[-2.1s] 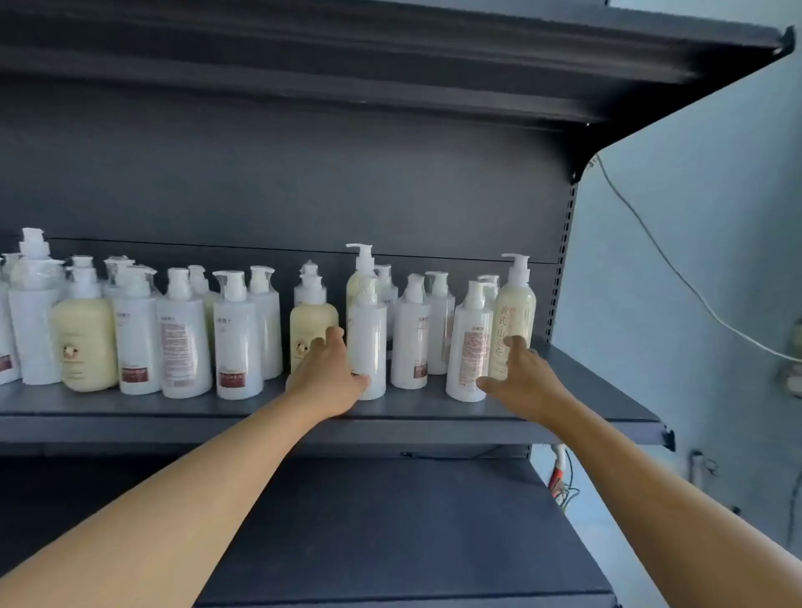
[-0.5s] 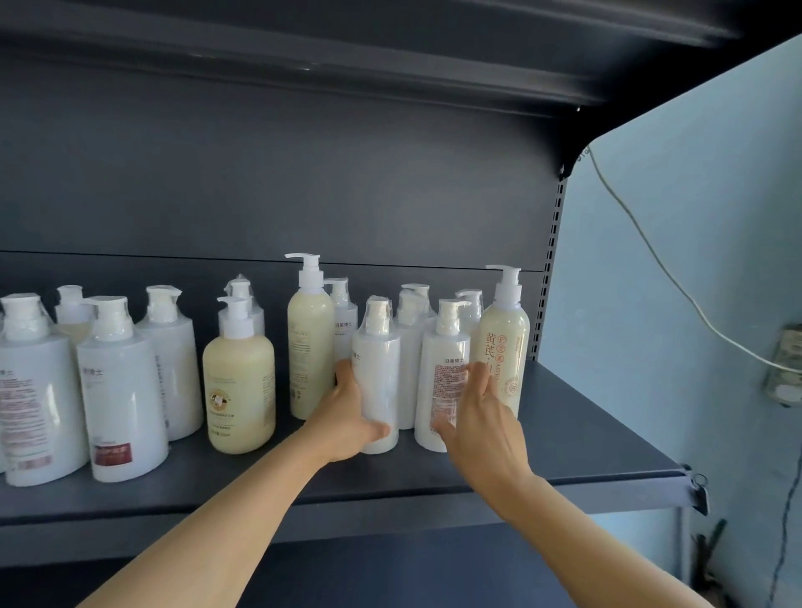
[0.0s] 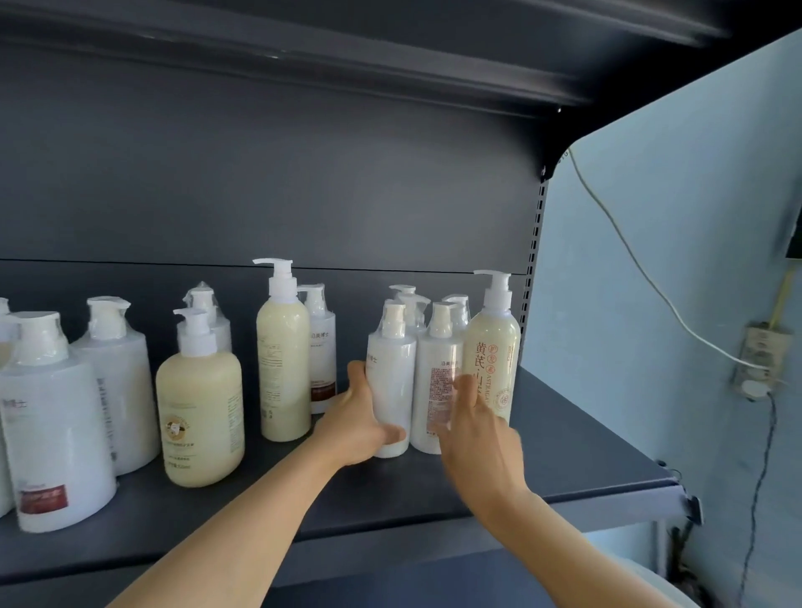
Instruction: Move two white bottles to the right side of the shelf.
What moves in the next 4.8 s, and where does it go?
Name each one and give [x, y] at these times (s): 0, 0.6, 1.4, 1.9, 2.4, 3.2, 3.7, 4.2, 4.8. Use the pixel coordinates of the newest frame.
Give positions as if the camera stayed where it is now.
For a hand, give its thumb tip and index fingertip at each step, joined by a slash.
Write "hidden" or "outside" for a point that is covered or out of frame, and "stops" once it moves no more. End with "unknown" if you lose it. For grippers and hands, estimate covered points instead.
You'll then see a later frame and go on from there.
white pump bottle: [391, 382] [388, 385] [425, 381] stops
white pump bottle: [414, 323] [415, 327] [440, 319] hidden hidden hidden hidden hidden hidden
white pump bottle: [437, 380] [474, 381] stops
tall yellow pump bottle: [491, 357] [498, 374] [536, 385] [367, 394] [292, 386] [285, 378] stops
squat yellow pump bottle: [200, 414] [200, 414] [200, 414] [217, 405] [207, 411] stops
white pump bottle: outside outside outside outside outside outside outside [0, 473] [456, 433]
white pump bottle: [56, 436] [56, 436] [56, 436] [56, 436] [56, 436] [62, 433] [94, 427] [184, 435] [528, 404]
left hand: [406, 424]/[375, 369] [390, 444]/[375, 383] [421, 439]/[392, 377] [227, 433]/[196, 371] [179, 414]/[164, 349] outside [15, 454]/outside [60, 493]/outside [470, 460]/[429, 407]
right hand: [452, 412]/[460, 375] [474, 409]/[506, 385] [510, 422]/[545, 393] [337, 451]/[379, 399] [262, 432]/[306, 392] outside/[101, 329] [24, 466]/[108, 408] [137, 461]/[189, 415] [518, 424]/[543, 389]

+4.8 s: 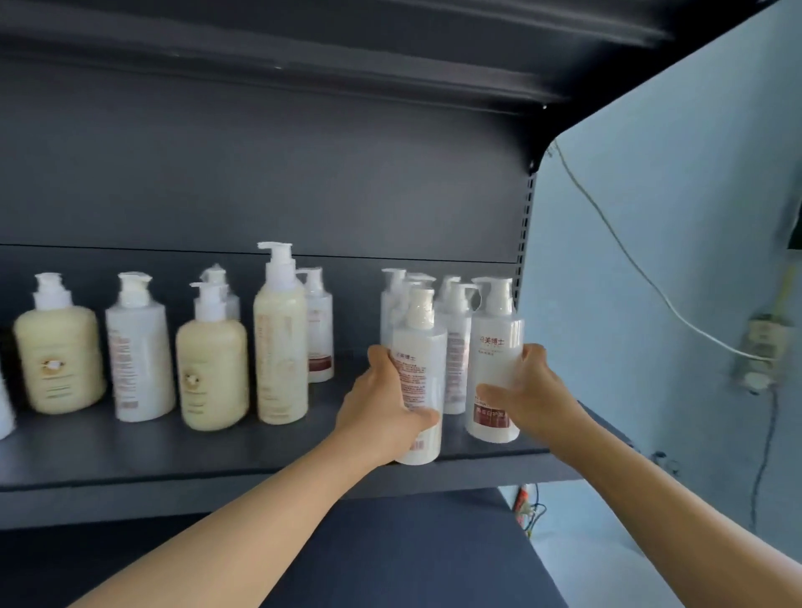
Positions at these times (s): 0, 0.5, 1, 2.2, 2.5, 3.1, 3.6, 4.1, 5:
white pump bottle: [419, 382] [506, 373] [501, 360] [495, 359] [495, 359] [495, 359] [495, 359] [495, 359] hidden
white pump bottle: [495, 370] [545, 367] [521, 353] hidden hidden hidden hidden hidden hidden
white pump bottle: outside outside outside outside outside outside [12, 388] [28, 396] [423, 378]
white pump bottle: [140, 357] [140, 357] [140, 357] [140, 357] [140, 357] [133, 355] [111, 377] [119, 388] [506, 385]
left hand: [435, 410]/[402, 366] [533, 392]/[489, 351] [513, 377]/[489, 342] [184, 413]/[169, 376] outside [3, 353]/outside [37, 363]/outside [41, 434]/[11, 381] [444, 409]/[406, 364]
right hand: [481, 383]/[508, 356] [544, 380]/[556, 355] [534, 379]/[540, 361] [224, 382]/[234, 322] [76, 367]/[114, 306] [100, 362]/[160, 323] [95, 378]/[139, 341] [90, 421]/[148, 372] [490, 399]/[518, 379]

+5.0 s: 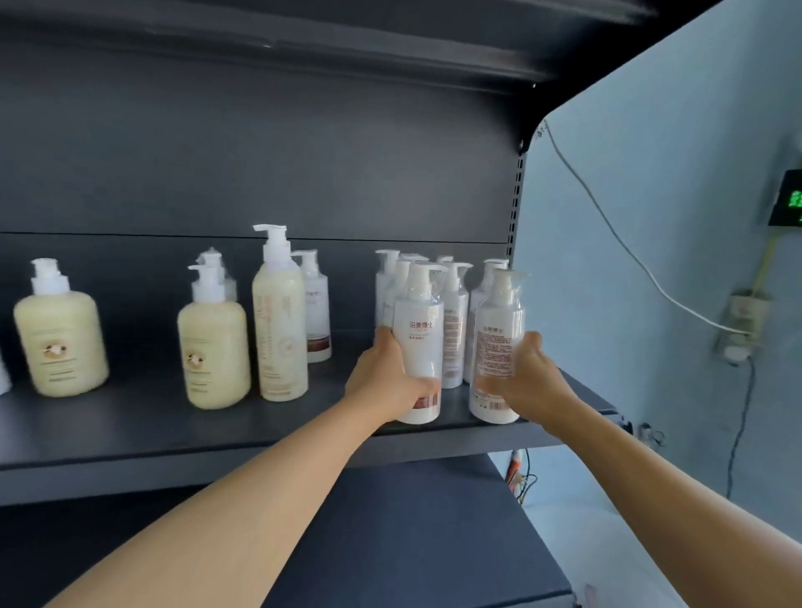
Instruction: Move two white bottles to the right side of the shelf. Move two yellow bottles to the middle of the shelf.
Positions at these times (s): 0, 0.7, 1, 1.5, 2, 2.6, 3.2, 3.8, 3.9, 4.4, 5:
white pump bottle: [419, 353] [450, 346] [452, 342] [448, 347] stops
white pump bottle: [497, 357] [496, 345] [492, 341] stops
white pump bottle: [218, 282] [218, 282] [218, 282] [218, 282] [218, 282] [218, 282] [213, 307] [179, 326] [179, 325] [157, 340] [133, 352]
white pump bottle: [315, 313] [315, 313] [315, 313] [315, 313] [315, 313] hidden hidden [323, 313] [323, 311] [357, 317] [339, 295]
left hand: [439, 382]/[402, 341] [468, 396]/[432, 356] [466, 390]/[431, 354] [382, 395]/[364, 357] [212, 375]/[192, 335] [188, 306]/[181, 263] [226, 296]/[222, 276] [196, 313]/[195, 284] [195, 311]/[195, 282] [171, 319]/[167, 291] [151, 350]/[135, 308]
right hand: [483, 371]/[509, 351] [493, 391]/[502, 354] [492, 387]/[502, 356] [444, 392]/[448, 357] [298, 363]/[311, 306] [301, 309]/[317, 263] [331, 269]/[335, 236] [306, 262]/[298, 254] [306, 258]/[300, 255] [362, 258]/[362, 262] [341, 260]/[339, 235]

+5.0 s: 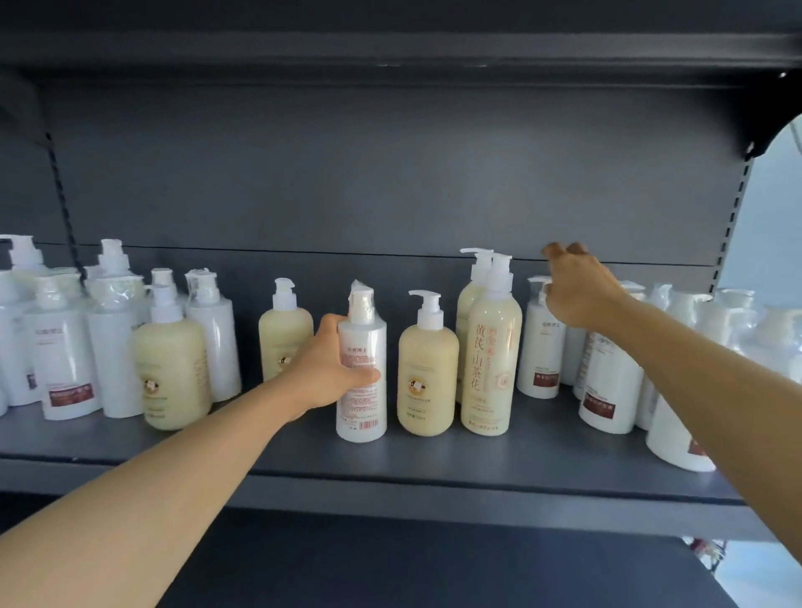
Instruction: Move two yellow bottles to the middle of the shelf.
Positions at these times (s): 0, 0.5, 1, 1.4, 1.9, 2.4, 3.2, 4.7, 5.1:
squat yellow pump bottle: [427, 377] [427, 377] [427, 377] [427, 377] [427, 377] [427, 377] [417, 376] [295, 345] [291, 350]
white pump bottle: [361, 374] [467, 398] [568, 380] [568, 368] stops
squat yellow pump bottle: [170, 371] [170, 371] [170, 371] [170, 371] [170, 371] [170, 371] [179, 369] [246, 359] [240, 361]
left hand: [378, 374]/[359, 330] [497, 394]/[466, 340] [594, 377]/[551, 340] [586, 366]/[552, 337] [490, 416]/[472, 372] [286, 415]/[275, 365] [186, 385]/[155, 322] [259, 380]/[218, 347] [215, 373]/[181, 326]
right hand: [557, 289]/[548, 260] [639, 348]/[636, 300] [708, 331]/[686, 291] [667, 328]/[653, 294] [574, 347]/[555, 303] [363, 367]/[355, 317] [394, 369]/[434, 282] [282, 373]/[304, 335] [282, 313]/[302, 264]

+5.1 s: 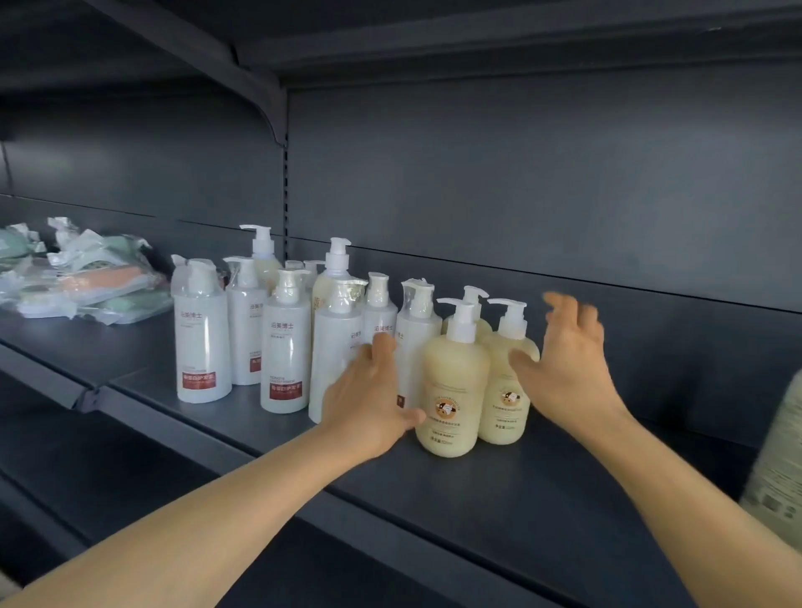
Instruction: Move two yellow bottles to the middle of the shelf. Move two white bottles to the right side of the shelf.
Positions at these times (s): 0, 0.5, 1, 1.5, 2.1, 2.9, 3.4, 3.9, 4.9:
white pump bottle: [335, 357] [336, 366] [315, 374] [329, 383] [361, 402] outside outside outside outside
white pump bottle: [415, 345] [408, 364] [386, 378] [395, 413] [462, 431] outside outside outside outside
left hand: [426, 405]/[395, 342] [355, 326]/[332, 264] [344, 335]/[322, 284] [327, 424]/[332, 354] [365, 449]/[366, 377] outside outside outside [471, 486]/[457, 426]
right hand: [513, 349]/[544, 291] [400, 319]/[420, 296] [359, 349]/[392, 286] [365, 392]/[421, 323] [409, 461]/[470, 428] outside outside outside [557, 528]/[578, 437]

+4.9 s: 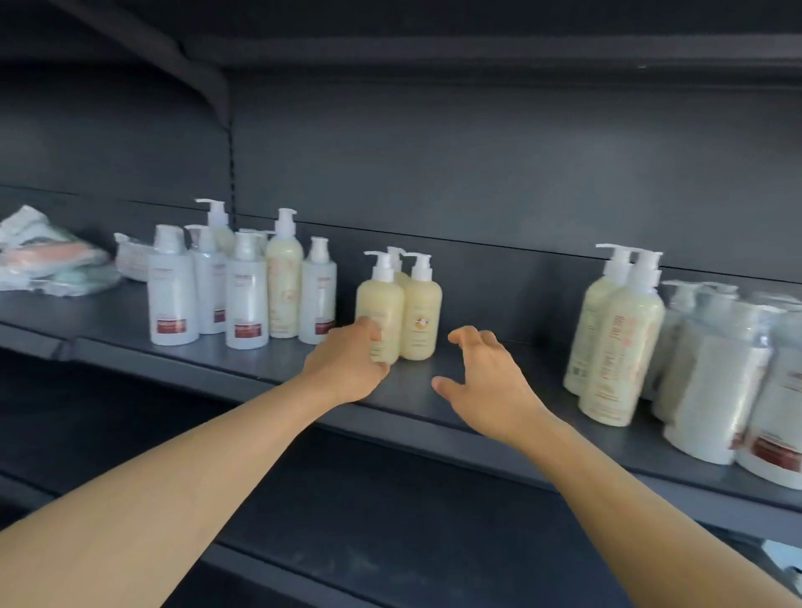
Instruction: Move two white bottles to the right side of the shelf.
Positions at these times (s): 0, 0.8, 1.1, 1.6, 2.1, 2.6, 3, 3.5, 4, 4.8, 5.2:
white pump bottle: [247, 298] [251, 298] [254, 300] [268, 311] [297, 316] [451, 350] [649, 393] [726, 415] [761, 413] [747, 403] [751, 402]
white pump bottle: [317, 297] [317, 297] [317, 297] [320, 317] [362, 326] [565, 399] outside outside outside outside outside
left hand: [387, 364]/[379, 332] [260, 318]/[238, 288] [262, 319]/[242, 295] [277, 331]/[266, 301] [306, 339]/[298, 306] [462, 379]/[448, 336] [677, 432]/[635, 374] [759, 455]/[714, 396] [790, 444]/[729, 387] [777, 469]/[716, 408] [776, 468]/[712, 400]
right hand: [433, 370]/[449, 323] [296, 311]/[345, 277] [298, 307]/[332, 292] [296, 331]/[333, 312] [335, 339]/[379, 324] [522, 404]/[590, 404] [794, 467]/outside outside outside outside outside

